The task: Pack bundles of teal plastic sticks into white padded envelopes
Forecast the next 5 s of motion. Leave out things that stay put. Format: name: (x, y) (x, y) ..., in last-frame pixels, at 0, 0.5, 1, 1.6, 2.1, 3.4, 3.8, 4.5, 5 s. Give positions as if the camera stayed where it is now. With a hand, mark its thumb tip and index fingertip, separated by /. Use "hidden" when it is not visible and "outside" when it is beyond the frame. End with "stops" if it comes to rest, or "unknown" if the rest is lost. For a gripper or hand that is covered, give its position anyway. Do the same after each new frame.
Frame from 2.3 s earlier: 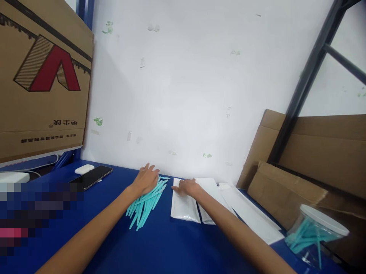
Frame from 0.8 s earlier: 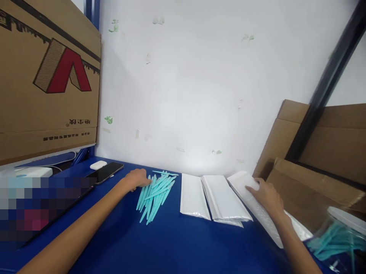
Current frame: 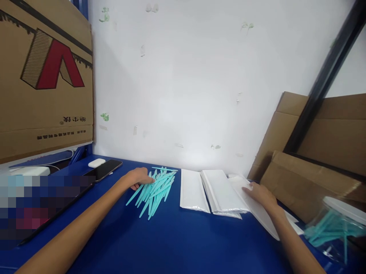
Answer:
bundle of teal plastic sticks: (141, 189) (140, 192) (143, 174) (160, 165) (174, 169) (178, 179) (153, 164) (152, 170) (171, 172)
left hand: (153, 183)/(146, 181) (151, 189)/(148, 186) (152, 168)/(149, 174) (167, 155)/(168, 161) (180, 166)/(177, 170) (187, 177)/(187, 179) (160, 162)/(158, 166) (155, 172)/(155, 169) (181, 173)/(178, 177)
right hand: (245, 187)/(249, 186) (244, 188)/(248, 187) (253, 172)/(253, 171) (164, 203)/(165, 196) (169, 200)/(170, 199) (193, 171)/(194, 164) (193, 174)/(194, 163) (188, 178)/(186, 168) (192, 170)/(190, 166)

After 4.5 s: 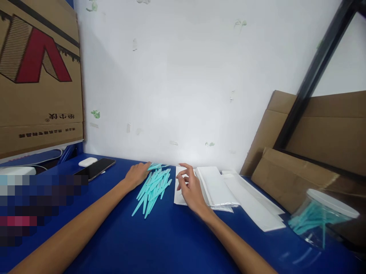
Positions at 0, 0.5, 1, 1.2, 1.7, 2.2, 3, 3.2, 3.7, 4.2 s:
bundle of teal plastic sticks: (146, 168) (164, 170) (165, 174) (166, 174) (168, 176) (169, 177) (168, 179) (168, 179) (164, 171) (148, 163)
left hand: (150, 170)/(150, 167) (175, 171)/(172, 175) (176, 168)/(178, 173) (178, 169)/(176, 175) (180, 171)/(174, 179) (179, 171)/(175, 179) (178, 172)/(175, 180) (178, 172)/(174, 179) (171, 162)/(171, 171) (155, 151)/(153, 159)
right hand: (181, 176)/(180, 165) (186, 168)/(184, 163) (185, 168)/(181, 166) (179, 172)/(178, 166) (177, 174)/(184, 161) (178, 175)/(176, 171) (178, 174)/(176, 172) (178, 174)/(175, 172) (173, 180)/(174, 167) (171, 185)/(166, 175)

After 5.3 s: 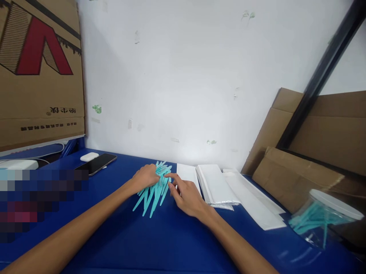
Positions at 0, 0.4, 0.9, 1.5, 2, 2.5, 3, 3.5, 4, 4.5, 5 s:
bundle of teal plastic sticks: (154, 174) (152, 167) (153, 168) (156, 178) (157, 179) (156, 178) (158, 170) (175, 177) (178, 180) (180, 187) (179, 193)
left hand: (159, 177)/(154, 177) (162, 169)/(153, 170) (159, 170)/(157, 172) (158, 179)/(156, 179) (159, 181)/(156, 178) (157, 180)/(156, 181) (169, 167)/(163, 175) (186, 173)/(182, 183) (194, 188)/(179, 190) (194, 195)/(184, 203) (193, 197)/(185, 204)
right hand: (171, 185)/(165, 176) (175, 179)/(169, 172) (176, 179)/(169, 174) (178, 182)/(168, 176) (177, 181)/(168, 176) (176, 180)/(169, 174) (184, 173)/(180, 163) (192, 166)/(196, 151) (196, 169)/(193, 152) (186, 182)/(185, 162) (183, 185)/(175, 176)

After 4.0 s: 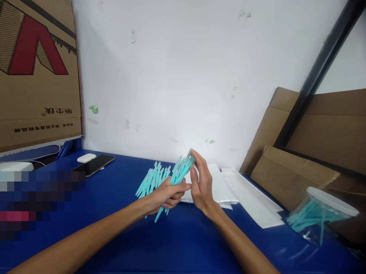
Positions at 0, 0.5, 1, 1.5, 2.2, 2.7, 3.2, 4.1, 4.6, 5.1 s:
bundle of teal plastic sticks: (176, 180) (178, 188) (177, 193) (179, 191) (178, 182) (176, 178) stops
left hand: (192, 188)/(177, 190) (192, 195)/(182, 203) (191, 197)/(184, 204) (191, 195)/(184, 202) (189, 188)/(183, 191) (182, 175)/(182, 183) (181, 174)/(181, 182) (179, 178)/(177, 181) stops
right hand: (194, 169)/(191, 152) (184, 182)/(183, 162) (181, 185)/(173, 176) (185, 180)/(176, 169) (183, 168)/(185, 158) (186, 165)/(185, 175) stops

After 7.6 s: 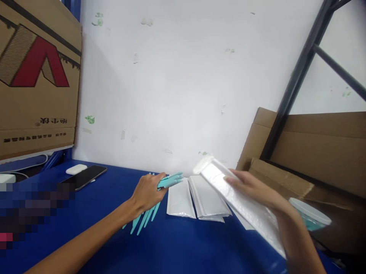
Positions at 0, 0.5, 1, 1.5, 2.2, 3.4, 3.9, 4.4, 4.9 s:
white padded envelope: (243, 205) (221, 218) (219, 219) (221, 221) (207, 230) (178, 212) (175, 208) (175, 213) (162, 219)
bundle of teal plastic sticks: (162, 183) (164, 183) (170, 186) (175, 186) (169, 201) (175, 158) hidden hidden hidden
left hand: (168, 184)/(164, 188) (154, 183)/(158, 182) (153, 183)/(159, 182) (156, 189)/(161, 185) (161, 188)/(173, 187) (152, 167)/(159, 152) (170, 180)/(181, 180) (177, 183)/(182, 182) (170, 177)/(169, 162)
right hand: (223, 179)/(222, 172) (206, 197)/(195, 189) (208, 194)/(197, 191) (209, 190)/(202, 190) (196, 201)/(185, 198) (192, 182)/(183, 174) (196, 180)/(192, 171) (195, 160)/(196, 158) (201, 173)/(195, 169)

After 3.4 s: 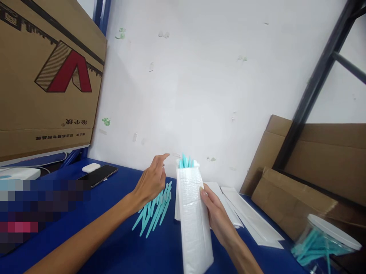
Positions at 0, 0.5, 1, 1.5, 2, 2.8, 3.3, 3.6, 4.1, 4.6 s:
white padded envelope: (193, 218) (191, 213) (195, 217) (182, 222) (178, 227) (193, 203) stops
bundle of teal plastic sticks: hidden hidden hidden hidden hidden hidden (147, 199) (147, 199) (145, 201) (138, 207)
left hand: (163, 170)/(170, 155) (183, 185)/(192, 185) (189, 188)/(193, 187) (181, 181)/(180, 166) (181, 184)/(183, 181) (195, 196)/(189, 195) (160, 174)/(158, 177) (157, 182)/(149, 185) (156, 192)/(149, 191) (153, 196)/(150, 195)
right hand: (203, 188)/(194, 179) (208, 186)/(202, 176) (208, 165)/(207, 164) (213, 179)/(207, 175) (203, 183)/(197, 184) (183, 173)/(184, 171) (177, 183)/(176, 182) (176, 205)/(171, 199) (170, 199)/(170, 202) (170, 200)/(171, 205)

